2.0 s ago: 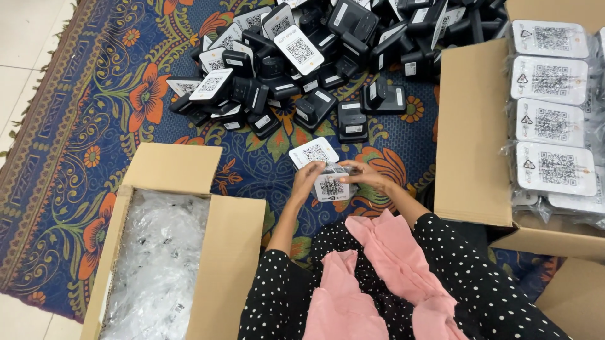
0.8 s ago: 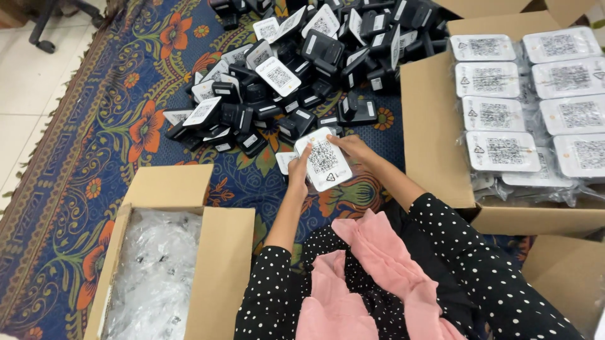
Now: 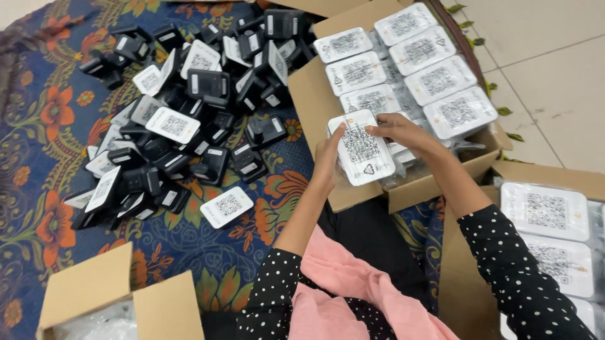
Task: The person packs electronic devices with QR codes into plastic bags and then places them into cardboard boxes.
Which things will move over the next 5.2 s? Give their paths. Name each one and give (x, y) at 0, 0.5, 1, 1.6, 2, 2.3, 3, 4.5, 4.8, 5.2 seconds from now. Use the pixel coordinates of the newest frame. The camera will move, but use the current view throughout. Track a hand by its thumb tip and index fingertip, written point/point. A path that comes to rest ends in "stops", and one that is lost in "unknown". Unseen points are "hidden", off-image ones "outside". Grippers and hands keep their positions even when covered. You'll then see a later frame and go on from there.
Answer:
bagged QR code device: (361, 147) (457, 141) (459, 136) (461, 134) (481, 139) (481, 139) hidden hidden hidden hidden
clear plastic bag: hidden hidden hidden hidden hidden hidden hidden (162, 255) (213, 262) (230, 233)
left hand: (344, 128)/(352, 133) (429, 127)/(432, 133) (440, 130)/(424, 145) (443, 129)/(424, 140) (383, 127)/(381, 127) (253, 172)/(252, 172) outside (145, 264)/(143, 255) (191, 254)/(192, 241) (250, 253)/(258, 243)
right hand: (367, 129)/(365, 130) (458, 117)/(449, 119) (464, 120)/(468, 116) (466, 122)/(464, 102) (397, 129)/(397, 108) (264, 181)/(257, 165) outside (212, 237)/(211, 218) (218, 243)/(205, 238) (238, 232)/(230, 224)

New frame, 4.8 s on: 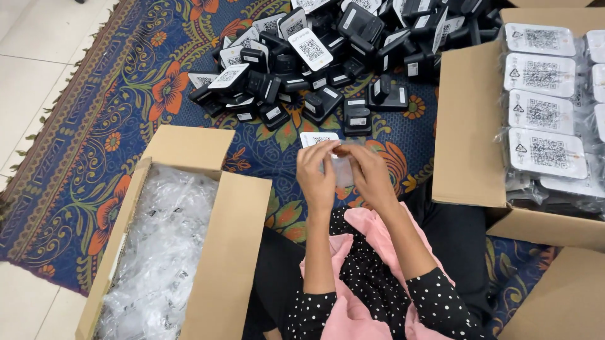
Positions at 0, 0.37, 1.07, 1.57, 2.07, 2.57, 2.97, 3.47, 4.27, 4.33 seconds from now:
clear plastic bag: (340, 169) (356, 155) (358, 173) (356, 168) (356, 173) (326, 153) (306, 154) (299, 156) (310, 143) (310, 145)
left hand: (329, 152)/(337, 140) (382, 177)/(398, 170) (313, 159)/(318, 155) (306, 160)/(303, 161) (325, 127)/(316, 134) (273, 115)/(271, 122) (260, 127)/(258, 134) (321, 148)/(308, 134) (300, 157)/(301, 146) (292, 152)/(295, 144)
right hand: (350, 156)/(341, 146) (352, 160)/(345, 151) (336, 170)/(335, 148) (337, 183)/(355, 126) (331, 201)/(343, 131) (350, 195)/(355, 131) (353, 191)/(363, 136) (354, 183)/(366, 146) (333, 166)/(326, 131) (333, 169)/(326, 133)

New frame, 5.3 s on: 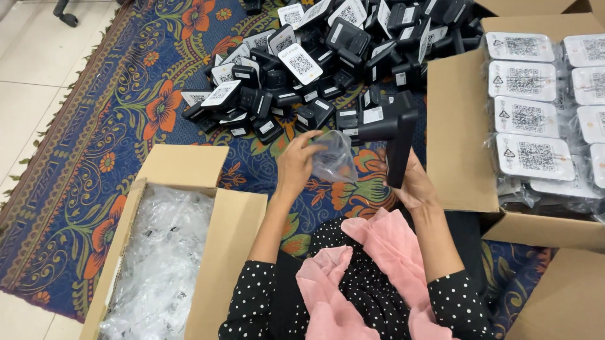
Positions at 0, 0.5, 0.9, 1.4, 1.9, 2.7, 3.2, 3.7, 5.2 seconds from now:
black device with white QR code face: (395, 134) (355, 156) (354, 161) (328, 165) (320, 191) (323, 178) (321, 181) (321, 182) (473, 134)
clear plastic bag: (333, 158) (326, 151) (329, 154) (336, 160) (317, 174) (324, 162) (323, 174) (322, 177) (460, 140)
left hand: (309, 155)/(321, 149) (311, 158)/(325, 122) (320, 171)/(336, 139) (341, 171)/(347, 137) (312, 174)/(292, 161) (312, 157)/(307, 144) (315, 157)/(317, 159) (318, 160)/(316, 150) (444, 99)/(434, 108)
right hand: (409, 160)/(388, 141) (373, 167)/(376, 135) (365, 168)/(369, 150) (344, 151)/(345, 147) (332, 170)/(324, 168) (340, 159)/(339, 142) (325, 158)/(328, 148) (322, 153)/(323, 149) (478, 119)/(486, 113)

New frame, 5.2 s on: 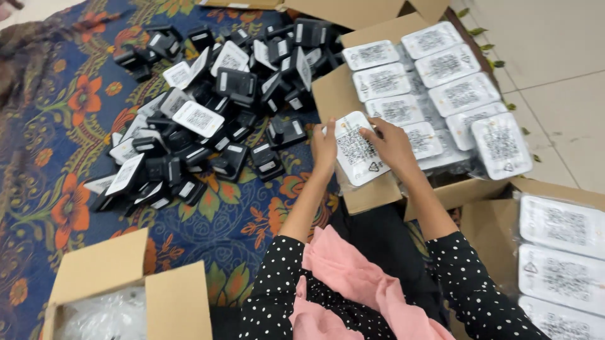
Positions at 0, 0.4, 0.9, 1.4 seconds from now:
black device with white QR code face: (357, 148) (451, 159) (446, 153) (443, 156)
clear plastic bag: (357, 150) (448, 164) (445, 156) (441, 158)
left hand: (332, 120)/(330, 128) (428, 130)/(423, 132) (437, 126)/(429, 128) (442, 127)/(435, 117)
right hand: (359, 131)/(366, 123) (458, 135)/(460, 135) (459, 136)/(465, 128) (454, 140)/(452, 120)

